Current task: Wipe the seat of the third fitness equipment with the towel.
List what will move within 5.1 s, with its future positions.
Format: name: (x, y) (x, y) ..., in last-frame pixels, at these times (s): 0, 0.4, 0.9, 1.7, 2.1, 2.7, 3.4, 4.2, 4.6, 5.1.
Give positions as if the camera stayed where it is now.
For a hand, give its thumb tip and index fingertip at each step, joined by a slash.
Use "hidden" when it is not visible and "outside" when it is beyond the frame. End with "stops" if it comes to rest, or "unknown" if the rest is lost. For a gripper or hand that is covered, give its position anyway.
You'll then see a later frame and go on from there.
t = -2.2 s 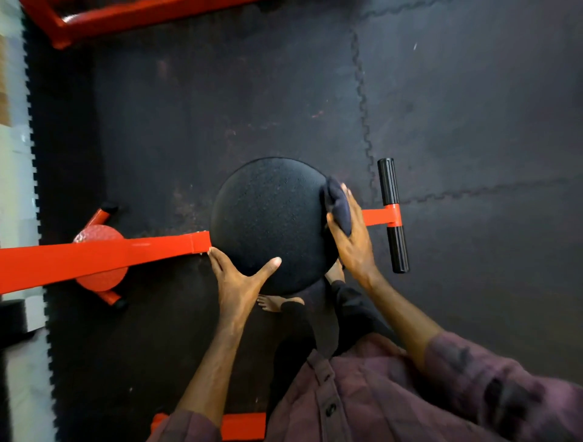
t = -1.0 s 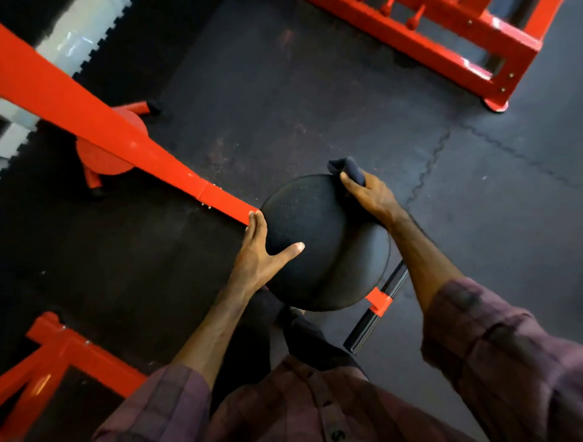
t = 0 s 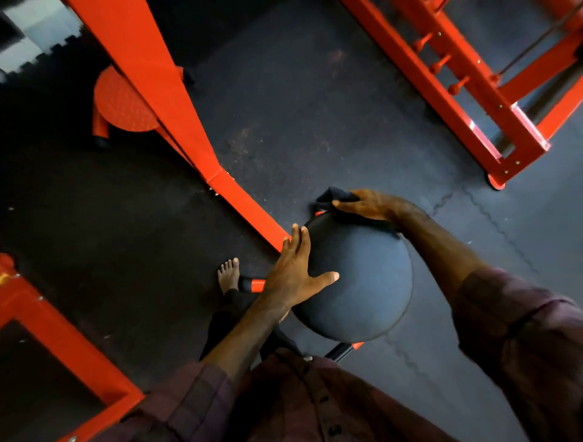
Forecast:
dark towel with purple lining: (335, 200) (318, 205) (313, 228) (303, 259) (282, 344) (287, 307) (316, 335) (369, 343) (388, 339) (410, 315)
left hand: (337, 275)/(302, 228) (332, 272)/(303, 226) (281, 216)/(285, 205) (335, 230)/(331, 214) (332, 233)/(331, 208) (338, 238)/(336, 218) (342, 237)/(349, 212) (350, 264)/(355, 214) (356, 264)/(356, 209) (359, 258)/(358, 205)
right hand: (335, 205)/(340, 206) (312, 207)/(323, 204) (264, 263)/(277, 251) (261, 283)/(270, 275) (278, 329)/(286, 342) (294, 305)/(291, 304) (329, 341)/(327, 334) (376, 342)/(369, 337) (402, 331)/(394, 327) (425, 301)/(416, 299)

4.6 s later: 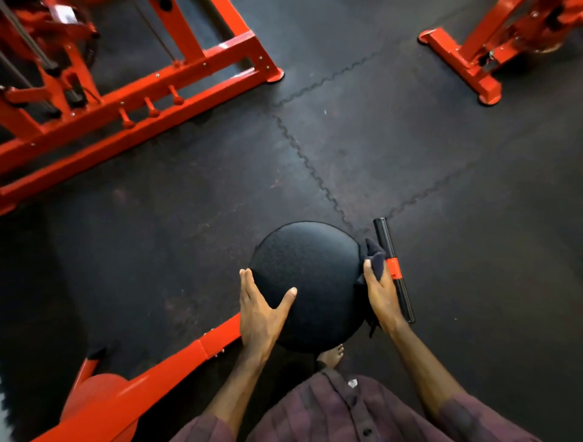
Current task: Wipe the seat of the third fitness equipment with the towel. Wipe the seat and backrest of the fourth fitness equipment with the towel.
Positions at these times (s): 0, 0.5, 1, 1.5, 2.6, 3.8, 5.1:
dark towel with purple lining: (373, 268) (355, 241) (396, 258) outside hidden hidden outside
left hand: (295, 290)/(248, 270) (291, 284)/(244, 266) (308, 273)/(272, 247) outside unknown
right hand: (365, 259)/(366, 253) (344, 227)/(343, 228) (399, 233)/(392, 238) outside unknown

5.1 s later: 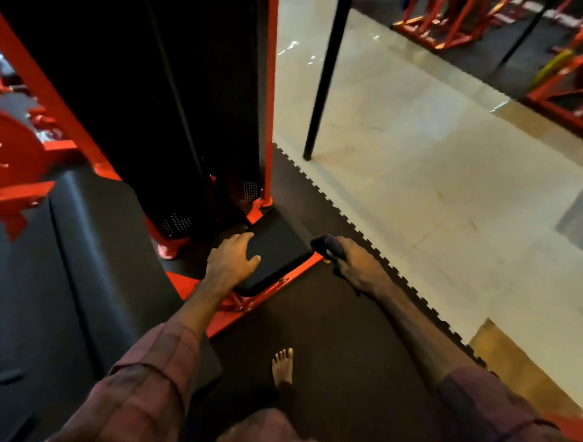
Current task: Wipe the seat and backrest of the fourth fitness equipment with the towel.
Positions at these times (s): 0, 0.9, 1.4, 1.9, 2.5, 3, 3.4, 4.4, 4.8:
dark towel with purple lining: (330, 251) (294, 236) (297, 234) (301, 233) (284, 216) (274, 214) (272, 217) (273, 231) (274, 230)
left hand: (260, 255)/(250, 231) (258, 263)/(229, 271) (251, 257)/(231, 276) (249, 261)/(229, 276) (247, 265)/(229, 277) (246, 266)/(230, 277) (246, 268)/(230, 278) (245, 268)/(229, 277) (246, 269)/(232, 282)
right hand: (326, 243)/(323, 243) (292, 258)/(276, 240) (291, 253)/(278, 233) (297, 248)/(286, 228) (276, 228)/(267, 208) (265, 237)/(250, 220) (264, 241)/(247, 224) (281, 250)/(256, 243) (286, 248)/(262, 247)

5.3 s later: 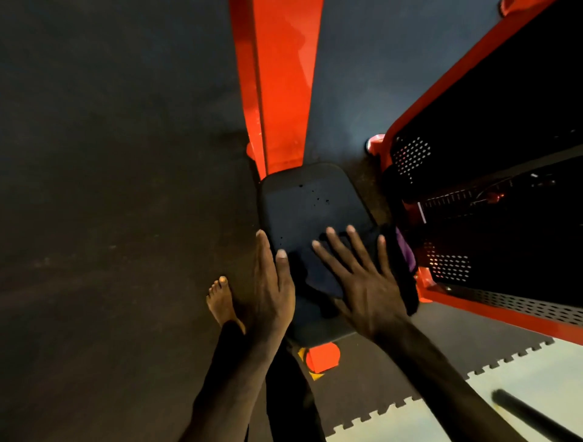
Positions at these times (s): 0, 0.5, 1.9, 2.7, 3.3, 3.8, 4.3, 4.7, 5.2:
dark towel with purple lining: (360, 269) (376, 265) (348, 194) (307, 198) (309, 201) (285, 218) (260, 220) (257, 211) (257, 194)
left hand: (280, 254)/(259, 237) (275, 248)/(256, 229) (279, 243)/(258, 229) (275, 250)/(257, 232) (266, 303)/(253, 285) (231, 338)/(217, 331) (278, 336)/(263, 318) (282, 321)/(267, 308) (264, 265)/(266, 252)
right hand: (328, 295)/(325, 245) (347, 262)/(354, 218) (312, 193)/(319, 161) (280, 215)/(274, 181) (266, 212)/(273, 178) (250, 244)/(251, 215) (250, 277)/(254, 254) (246, 268)/(256, 241) (240, 239)/(253, 214)

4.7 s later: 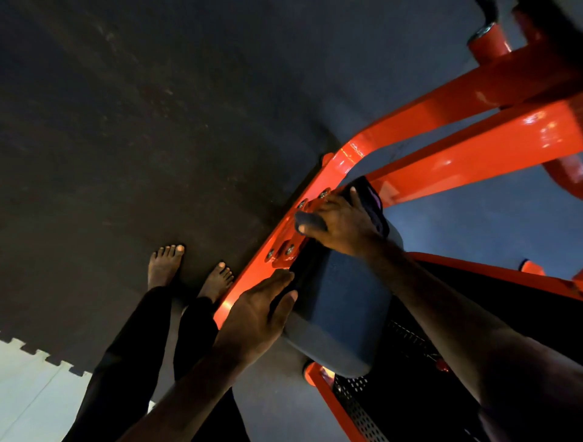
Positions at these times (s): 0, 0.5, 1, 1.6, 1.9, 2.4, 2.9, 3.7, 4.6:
dark towel with purple lining: (344, 211) (349, 201) (387, 209) (409, 251) (410, 249) (414, 278) (398, 320) (382, 368) (318, 362)
left hand: (290, 298)/(290, 278) (319, 250)/(316, 241) (324, 242)/(320, 233) (324, 241)/(321, 235) (322, 241)/(322, 240) (320, 247)/(317, 234) (330, 254)/(318, 231) (320, 253)/(320, 234) (327, 240)/(319, 241)
right hand: (300, 236)/(309, 225) (310, 213)/(324, 207) (372, 191)/(373, 199) (402, 245)/(396, 249) (410, 235)/(396, 244) (415, 272)/(400, 270) (400, 309)/(391, 305) (390, 363)/(386, 367) (322, 346)/(318, 372)

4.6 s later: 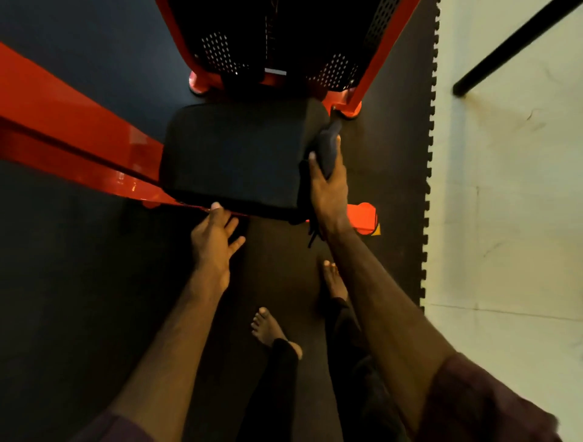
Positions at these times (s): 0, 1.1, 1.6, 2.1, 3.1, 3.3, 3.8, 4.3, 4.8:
dark towel with purple lining: (325, 157) (139, 180) hidden outside outside outside outside hidden outside
left hand: (218, 206)/(224, 205) (11, 193)/(36, 183) unknown
right hand: (310, 163)/(335, 149) (138, 151)/(135, 155) unknown

